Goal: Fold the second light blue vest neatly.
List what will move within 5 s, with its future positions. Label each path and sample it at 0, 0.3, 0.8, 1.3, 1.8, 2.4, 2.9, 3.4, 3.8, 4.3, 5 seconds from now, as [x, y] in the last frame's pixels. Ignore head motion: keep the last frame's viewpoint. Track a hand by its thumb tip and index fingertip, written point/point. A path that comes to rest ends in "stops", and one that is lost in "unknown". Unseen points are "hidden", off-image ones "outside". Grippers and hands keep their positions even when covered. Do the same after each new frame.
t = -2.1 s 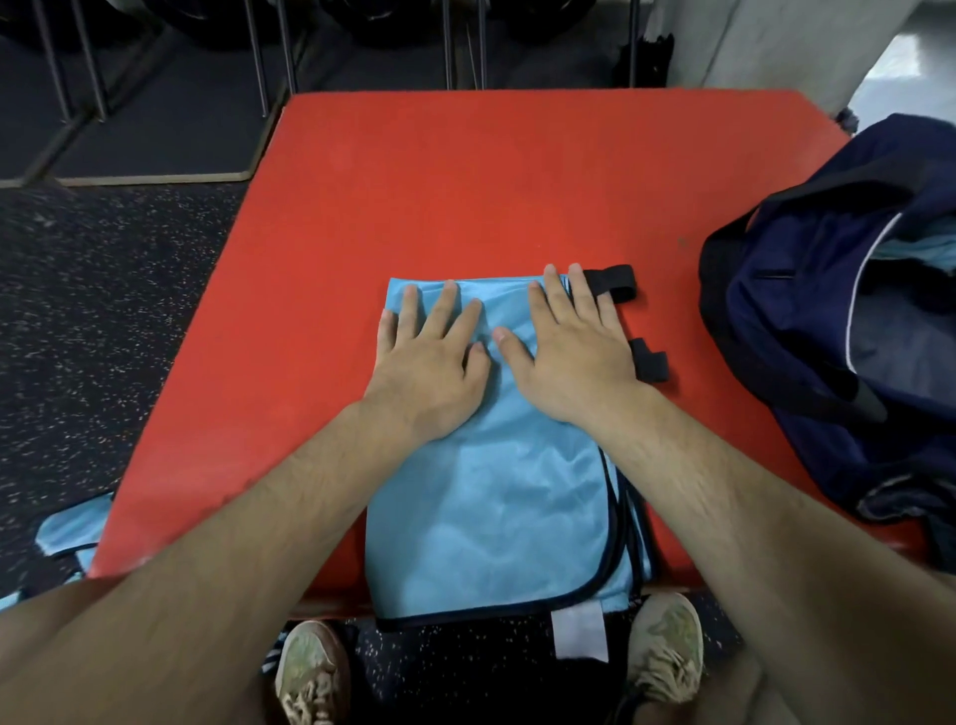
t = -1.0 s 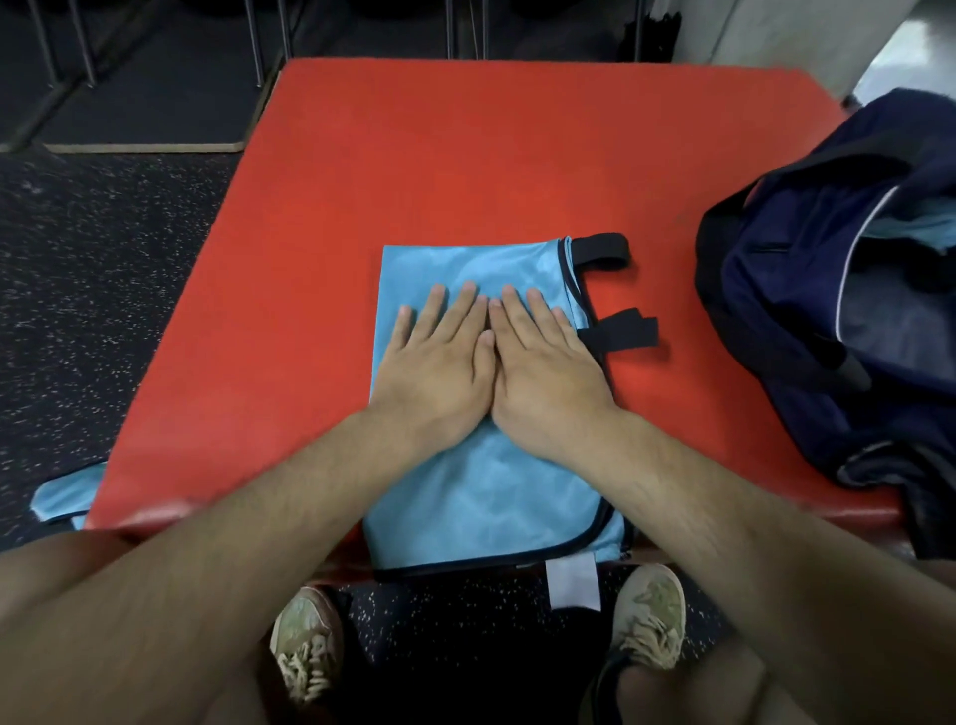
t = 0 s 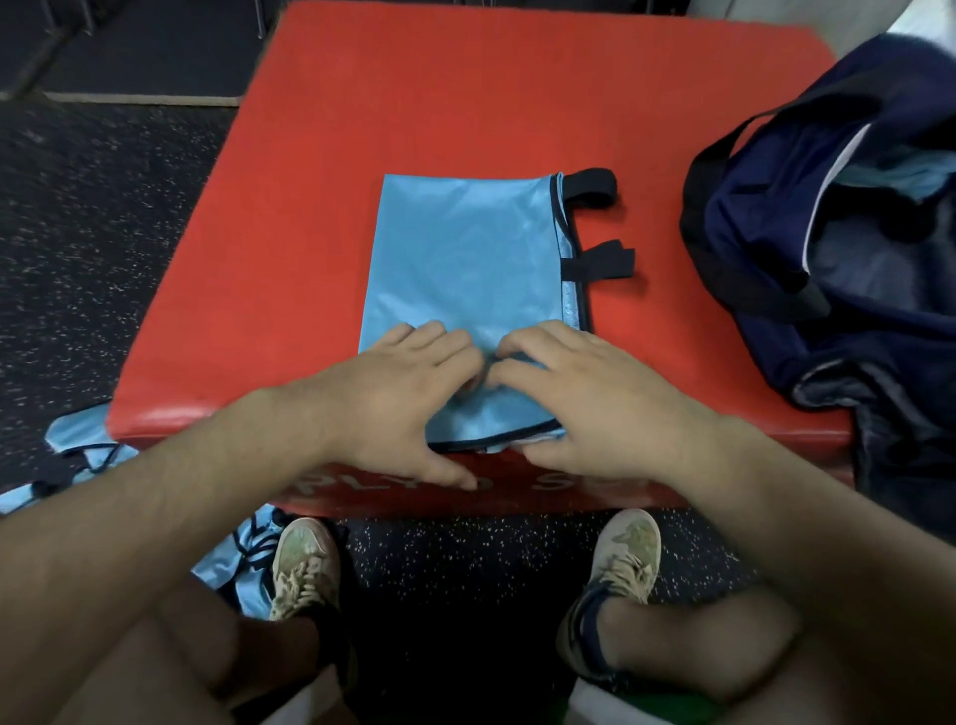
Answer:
light blue vest with black trim: [475, 306] [471, 294] [467, 292] [468, 292] [475, 333] [473, 301] [486, 300] [487, 302] [487, 302] [468, 300] [455, 319]
left hand: [478, 479]/[465, 393] [443, 419]/[452, 396] [450, 402]/[458, 378] [430, 379]/[438, 370] [420, 331]/[405, 340] [409, 230]/[407, 213] [486, 286]/[484, 251] [482, 282]/[477, 236] [467, 278]/[462, 228] [400, 270]/[438, 222] [463, 374]/[445, 341]
right hand: [523, 451]/[491, 389] [537, 418]/[522, 383] [536, 403]/[548, 394] [526, 401]/[517, 354] [557, 347]/[571, 346] [538, 244]/[534, 233] [515, 290]/[508, 264] [509, 279]/[536, 227] [503, 289]/[525, 235] [477, 319]/[494, 284] [511, 448]/[488, 357]

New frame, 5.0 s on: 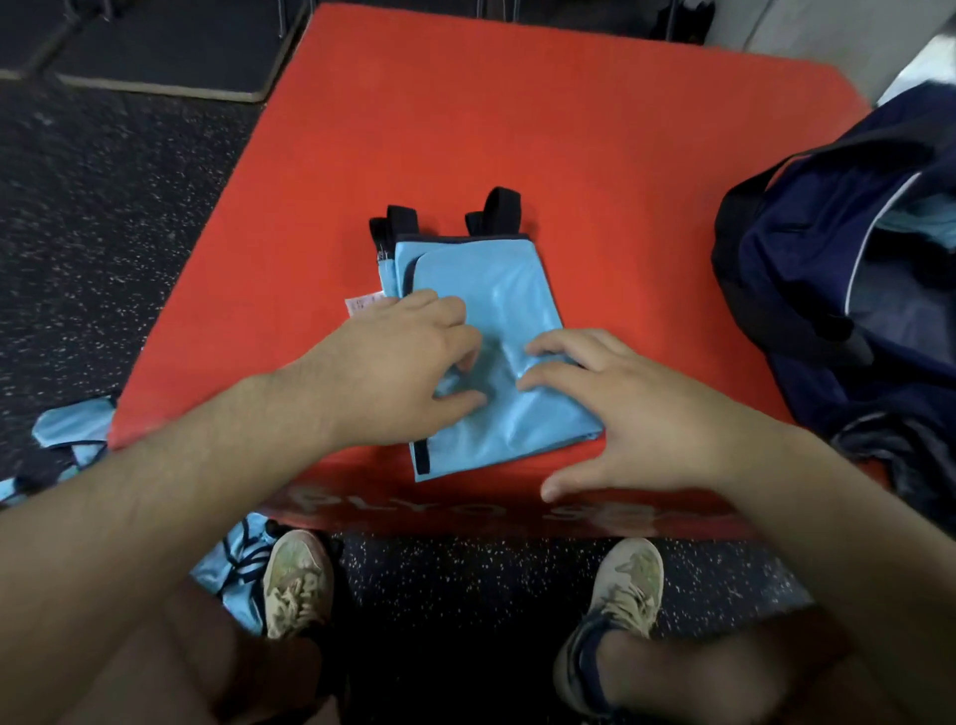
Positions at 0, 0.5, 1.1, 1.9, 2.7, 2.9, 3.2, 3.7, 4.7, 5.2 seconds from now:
light blue vest with black trim: [487, 347] [492, 339] [483, 334] [493, 335] [486, 327] [487, 334] [483, 329] [486, 323] [480, 315] [480, 170]
left hand: [492, 405]/[472, 368] [473, 416]/[465, 406] [440, 332]/[447, 303] [484, 304]/[478, 289] [476, 345]/[453, 263] [483, 392]/[469, 273] [466, 340]/[461, 302] [450, 348]/[433, 302] [432, 298]/[378, 217] [467, 204]/[453, 114]
right hand: [539, 486]/[515, 387] [547, 422]/[549, 409] [520, 302]/[534, 315] [535, 267]/[551, 305] [483, 343]/[503, 256] [487, 397]/[498, 276] [487, 354]/[503, 317] [516, 363]/[535, 318] [479, 304]/[507, 317] [508, 188]/[567, 148]

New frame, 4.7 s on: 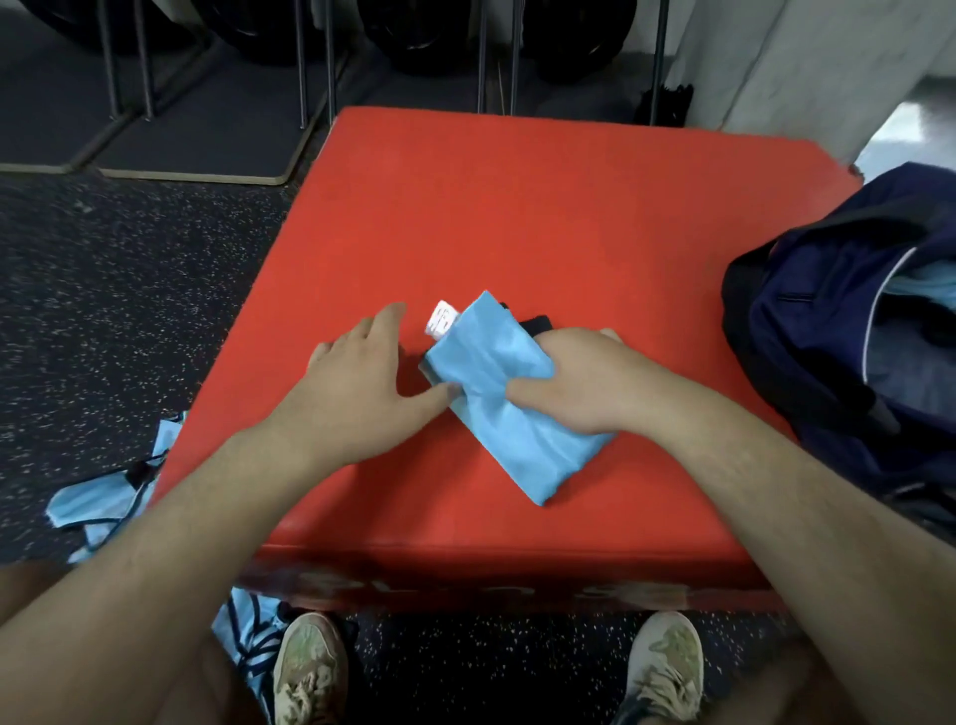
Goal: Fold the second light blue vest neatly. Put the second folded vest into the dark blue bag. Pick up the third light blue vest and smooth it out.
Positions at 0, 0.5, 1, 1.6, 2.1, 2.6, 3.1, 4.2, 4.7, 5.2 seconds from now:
light blue vest with black trim: [511, 398] [517, 283] [668, 266] outside outside outside [910, 317] [947, 339] stops
light blue vest with black trim: hidden hidden hidden hidden hidden hidden hidden hidden [33, 689] [155, 592]
left hand: [460, 378]/[406, 301] [497, 296]/[482, 219] [592, 255]/[552, 189] outside [880, 340]/[877, 315] [853, 304]/[872, 258] [850, 308]/[873, 265] [432, 289]/[414, 307] outside [179, 620]/[168, 610]
right hand: [505, 381]/[533, 393] [534, 280]/[587, 242] [641, 286]/[643, 193] outside outside [927, 321]/outside [822, 312]/[864, 294] [453, 263]/[462, 273] outside [169, 654]/[169, 610]

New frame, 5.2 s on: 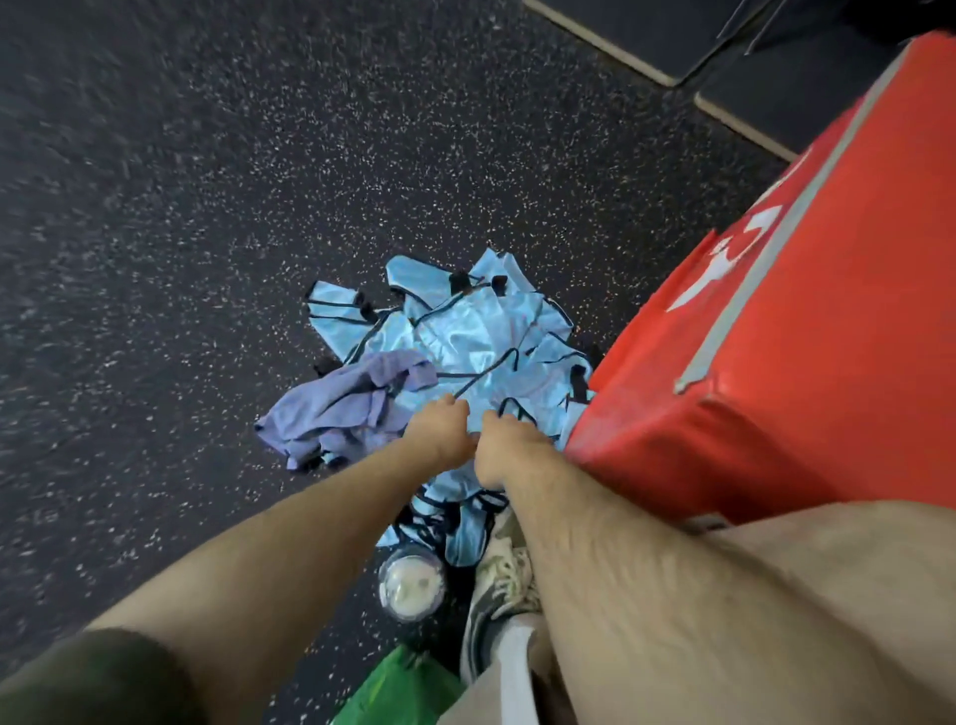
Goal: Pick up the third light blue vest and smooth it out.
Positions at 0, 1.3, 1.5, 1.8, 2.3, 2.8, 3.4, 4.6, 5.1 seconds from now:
light blue vest with black trim: [481, 398] [466, 384] [485, 353] [876, 240] hidden outside outside outside outside
left hand: [475, 430]/[461, 413] [468, 321]/[452, 307] [499, 246]/[489, 243] outside unknown
right hand: [490, 460]/[490, 422] [510, 309]/[505, 305] [511, 265]/[513, 212] outside unknown

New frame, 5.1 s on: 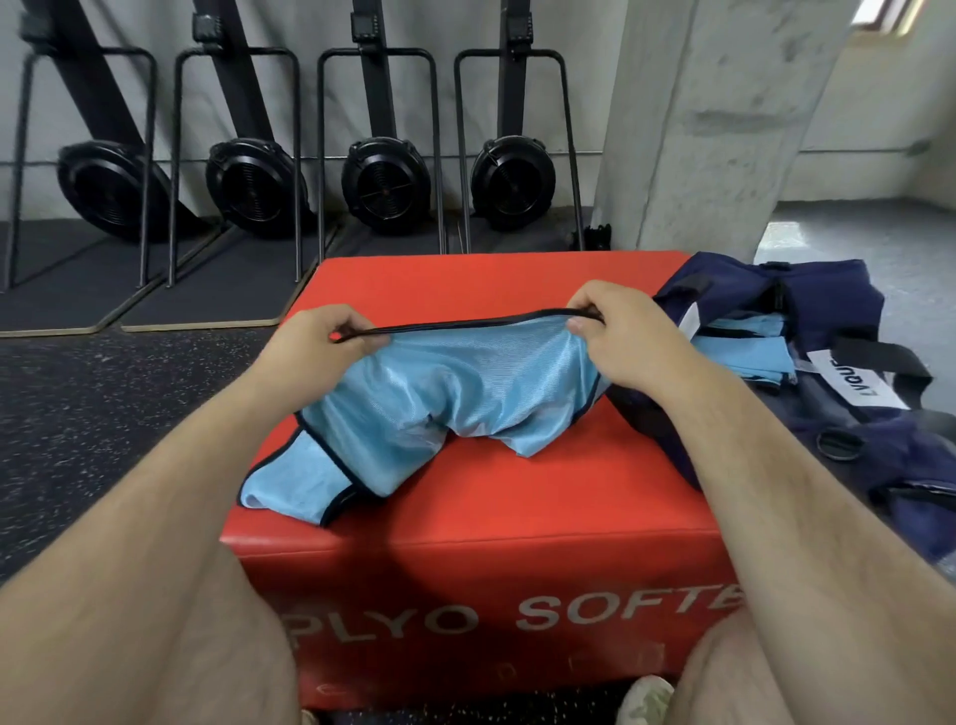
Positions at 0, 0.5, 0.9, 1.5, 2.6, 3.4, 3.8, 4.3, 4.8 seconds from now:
light blue vest with black trim: [433, 396] [414, 353] [421, 317] [439, 296] [427, 300] [415, 301] [425, 329] [435, 263] [436, 361]
left hand: [392, 337]/[377, 344] [334, 252]/[323, 265] [292, 121]/[256, 143] [180, 79]/[226, 83] [140, 142]/[208, 113] [173, 132]/[143, 168] [267, 262]/[238, 204] [291, 273]/[292, 243] [374, 426]/[399, 396]
right hand: [571, 317]/[569, 319] [586, 270]/[561, 274] [580, 159]/[567, 176] [510, 191]/[540, 136] [593, 158]/[595, 147] [555, 89]/[630, 173] [565, 245]/[586, 204] [562, 291]/[553, 258] [514, 414]/[502, 384]

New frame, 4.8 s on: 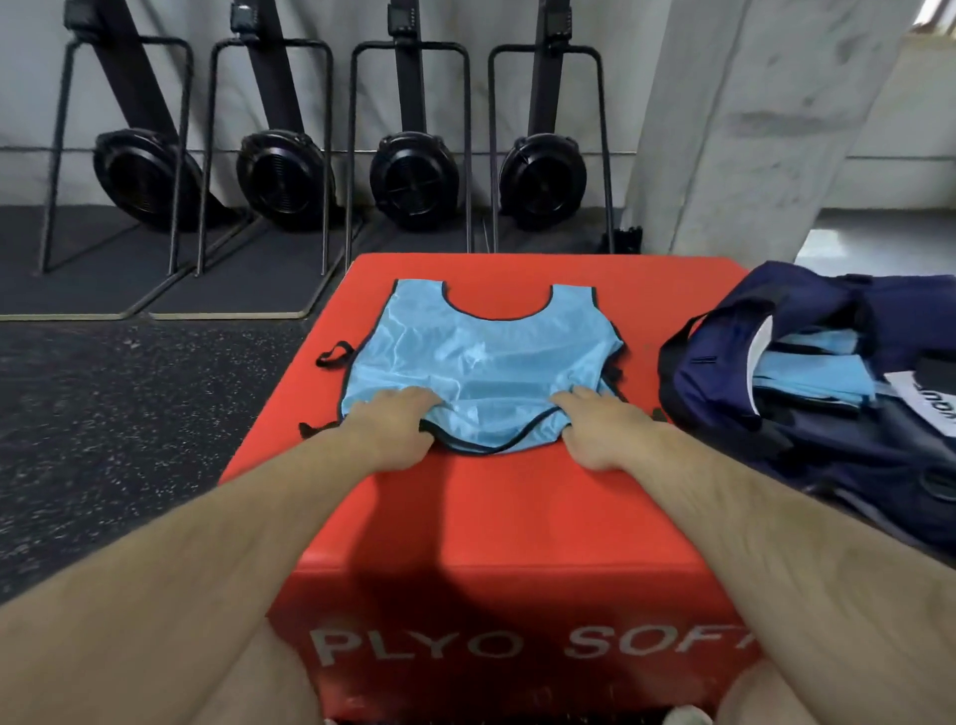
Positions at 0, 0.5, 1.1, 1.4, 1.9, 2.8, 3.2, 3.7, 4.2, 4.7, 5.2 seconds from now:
light blue vest with black trim: [481, 366] [487, 336] [486, 392] [496, 402] [496, 402] [496, 402] [496, 402] [496, 402] [496, 402] [496, 402] [487, 392]
left hand: [420, 434]/[445, 403] [433, 386]/[448, 369] [420, 510]/[410, 498] [549, 479]/[533, 492] [622, 450]/[605, 428] [404, 434]/[409, 412] [367, 424]/[366, 392] [424, 435]/[413, 405] [509, 473]/[511, 432] [437, 579]/[450, 490] [328, 491]/[326, 496]
right hand: [567, 427]/[552, 394] [560, 381]/[548, 360] [609, 496]/[612, 479] [622, 509]/[642, 520] [659, 428]/[664, 408] [429, 429]/[424, 412] [385, 443]/[379, 400] [434, 448]/[446, 409] [514, 489]/[519, 440] [621, 576]/[598, 511] [670, 491]/[676, 492]

